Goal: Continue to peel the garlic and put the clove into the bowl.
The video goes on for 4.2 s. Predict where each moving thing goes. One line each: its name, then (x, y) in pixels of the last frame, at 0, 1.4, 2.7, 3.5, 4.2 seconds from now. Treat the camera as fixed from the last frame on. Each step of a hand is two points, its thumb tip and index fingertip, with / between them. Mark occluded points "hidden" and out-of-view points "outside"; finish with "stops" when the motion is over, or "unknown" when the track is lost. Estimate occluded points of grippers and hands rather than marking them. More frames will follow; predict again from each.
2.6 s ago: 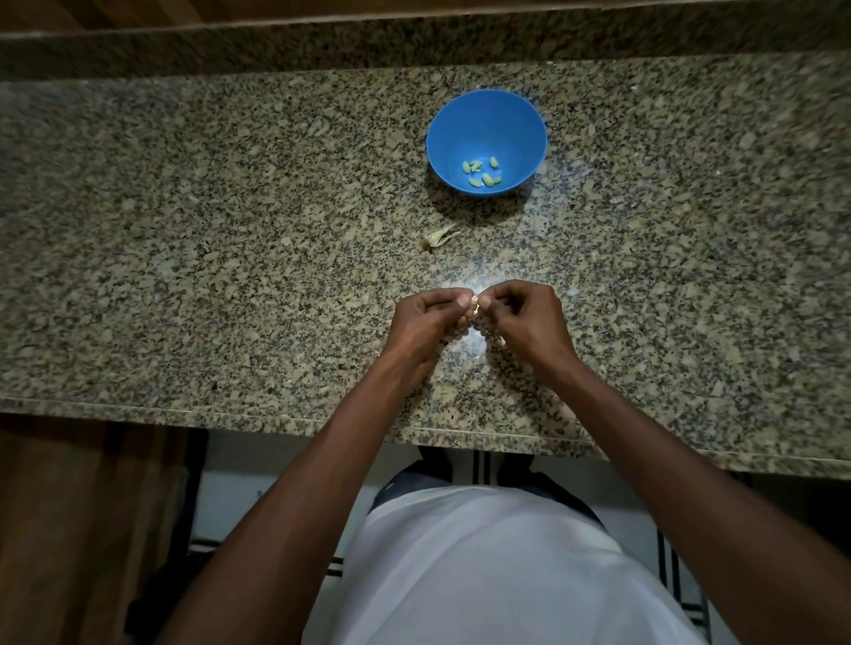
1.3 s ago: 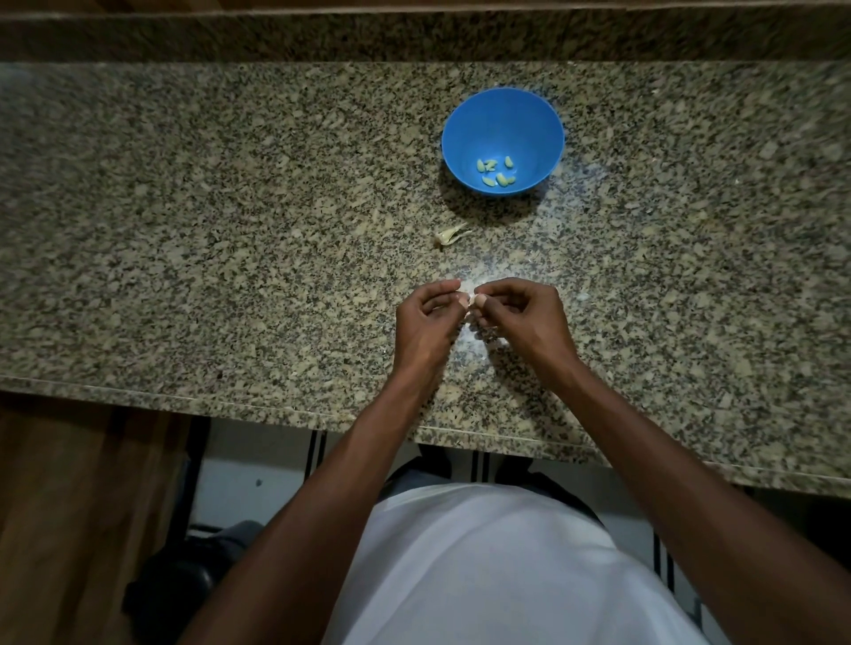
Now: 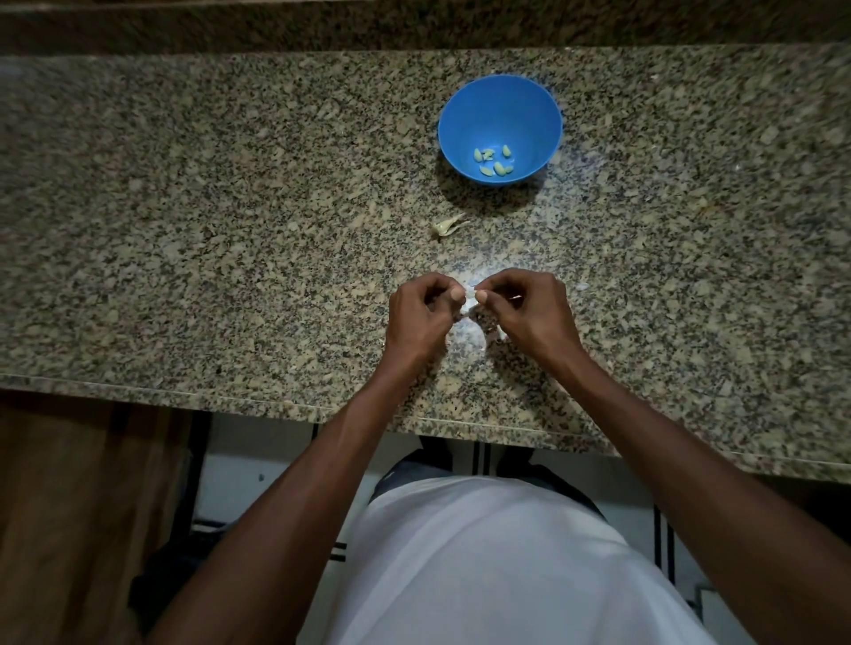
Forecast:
left hand: (457, 290)/(458, 292) (470, 306)/(462, 307) (463, 311)/(469, 297) (468, 308)/(465, 297) (459, 301)/(457, 297)
right hand: (479, 292)/(479, 290) (477, 310)/(473, 291) (484, 315)/(481, 314) (479, 308)/(474, 306) (484, 301)/(477, 308)

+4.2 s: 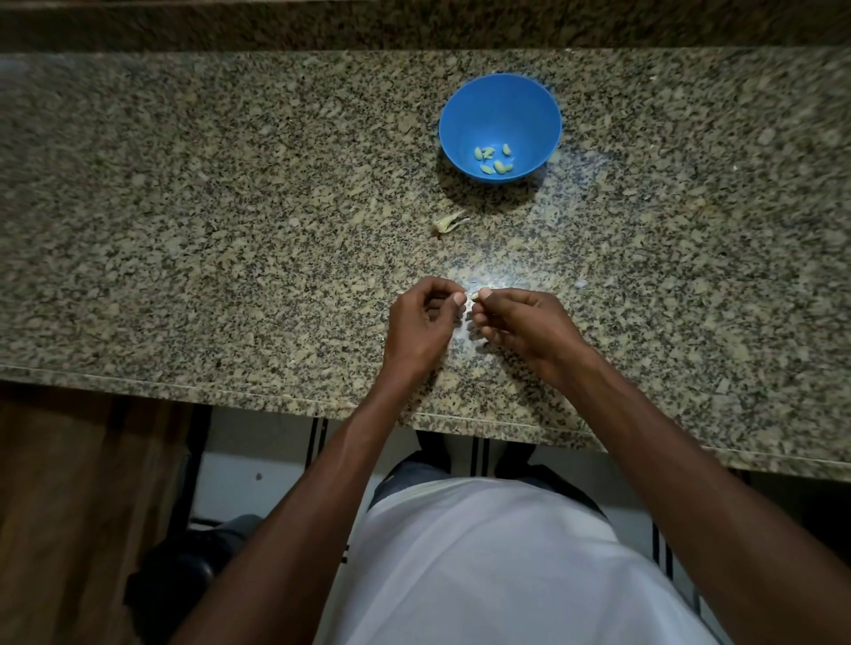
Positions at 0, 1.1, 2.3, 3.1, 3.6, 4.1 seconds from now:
small garlic clove: (477, 297) (588, 249) (546, 235) stops
left hand: (457, 296)/(456, 292) (465, 274)/(468, 252) (462, 347)/(485, 315) (436, 362)/(464, 321) (457, 362)/(467, 333) (454, 341)/(465, 338)
right hand: (482, 296)/(476, 303) (602, 249)/(587, 244) (508, 336)/(492, 310) (501, 328)/(502, 323) (487, 359)/(475, 332) (475, 353)/(468, 362)

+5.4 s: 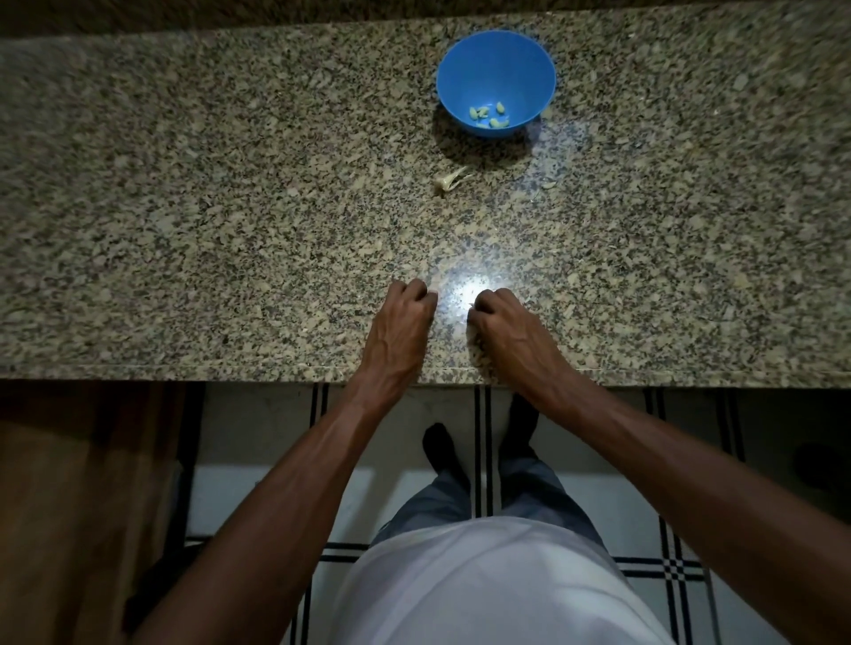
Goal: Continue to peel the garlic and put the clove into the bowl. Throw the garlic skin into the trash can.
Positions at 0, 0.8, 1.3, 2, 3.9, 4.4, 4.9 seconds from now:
papery garlic skins: (431, 285) (438, 292) (428, 300) (388, 302) outside outside (177, 625)
left hand: (414, 317)/(427, 310) (431, 293)/(433, 282) (424, 299)/(427, 291) (384, 301)/(382, 292) outside unknown
right hand: (484, 330)/(479, 325) (515, 294)/(511, 289) (499, 310)/(494, 309) (430, 318)/(427, 322) outside unknown

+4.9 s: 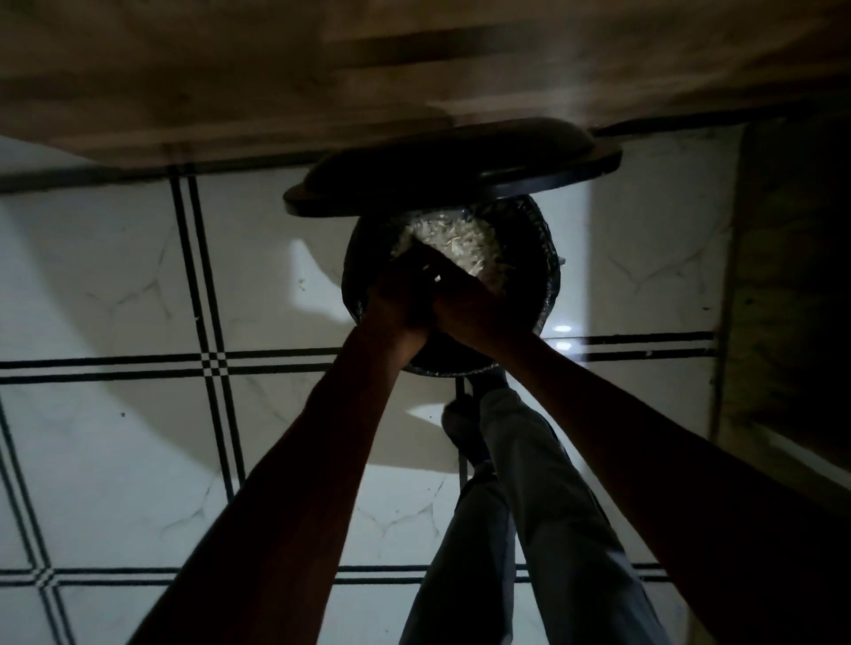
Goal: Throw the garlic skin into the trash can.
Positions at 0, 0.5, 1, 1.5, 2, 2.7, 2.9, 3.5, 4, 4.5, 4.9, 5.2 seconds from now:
left hand: (417, 267)/(428, 269) (727, 404)/(733, 392) unknown
right hand: (429, 284)/(431, 252) outside unknown

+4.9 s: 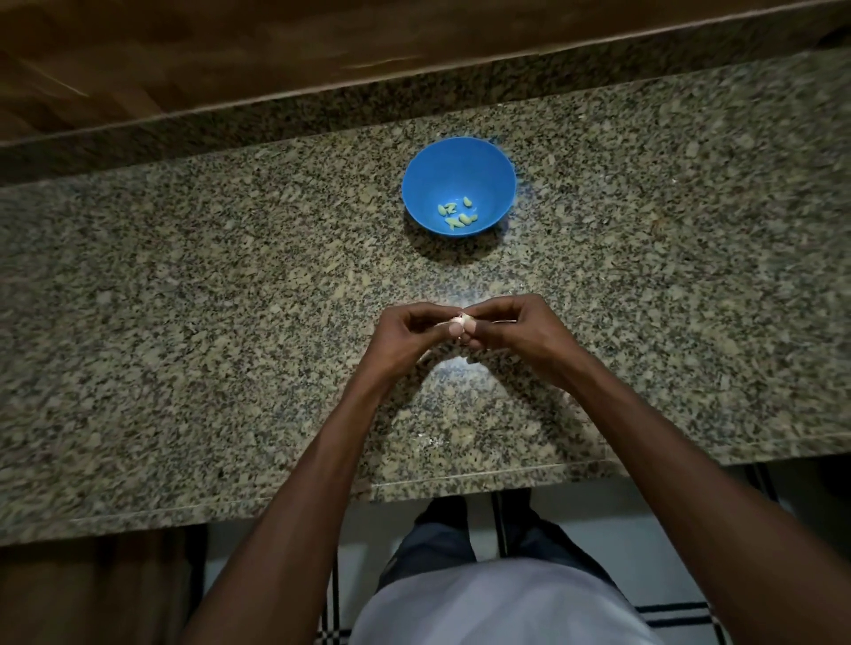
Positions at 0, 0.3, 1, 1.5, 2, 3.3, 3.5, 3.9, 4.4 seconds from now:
partial garlic bulb with stem: (461, 323) (477, 328) (464, 338) (467, 330) (474, 299) stops
left hand: (458, 329)/(456, 315) (473, 333)/(466, 327) (461, 340)/(456, 331) (449, 347)/(446, 336) (450, 348)/(445, 334) (459, 352)/(446, 325) stops
right hand: (465, 326)/(464, 317) (473, 332)/(476, 322) (469, 334)/(466, 330) (474, 320)/(470, 310) (487, 311)/(483, 312) (491, 342)/(499, 348) (498, 347)/(501, 347) stops

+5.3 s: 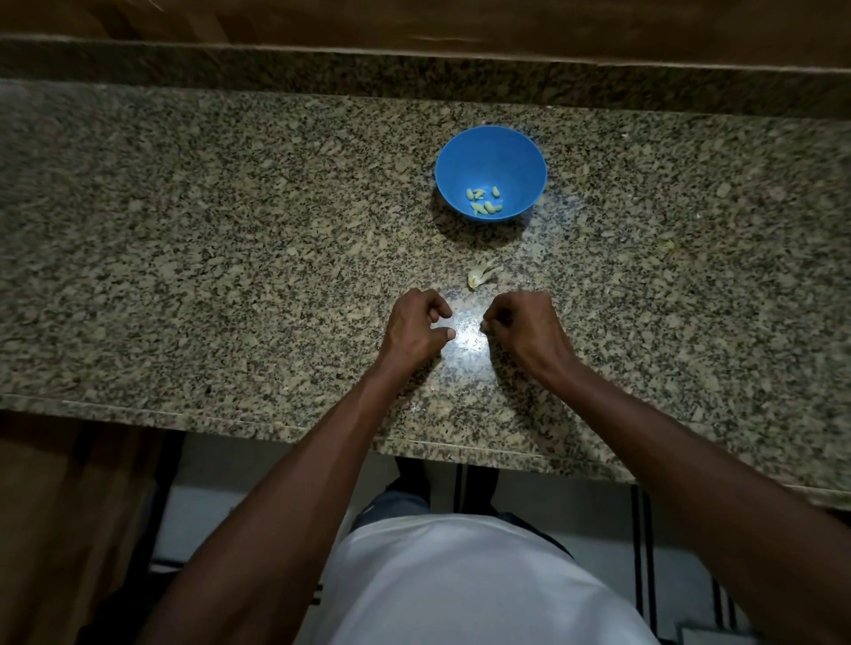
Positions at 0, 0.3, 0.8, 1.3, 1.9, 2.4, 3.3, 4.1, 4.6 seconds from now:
slender garlic clove: (484, 326) (479, 325) hidden hidden (469, 318) (467, 322) (461, 319) (464, 318) (461, 324)
left hand: (454, 335)/(444, 320) (453, 334)/(442, 318) (453, 334)/(442, 319) (455, 334)/(445, 318) (462, 319)/(463, 320) (463, 328)/(464, 321) (465, 329)/(454, 315) (457, 318)/(460, 315) (453, 329)/(454, 318)
right hand: (490, 327)/(488, 326) (493, 334)/(487, 336) (487, 326)/(495, 334) (484, 322)/(492, 331) (474, 327)/(473, 315) (469, 324)/(470, 314) (463, 323)/(467, 312) (469, 322)/(466, 318) (466, 325)/(463, 321)

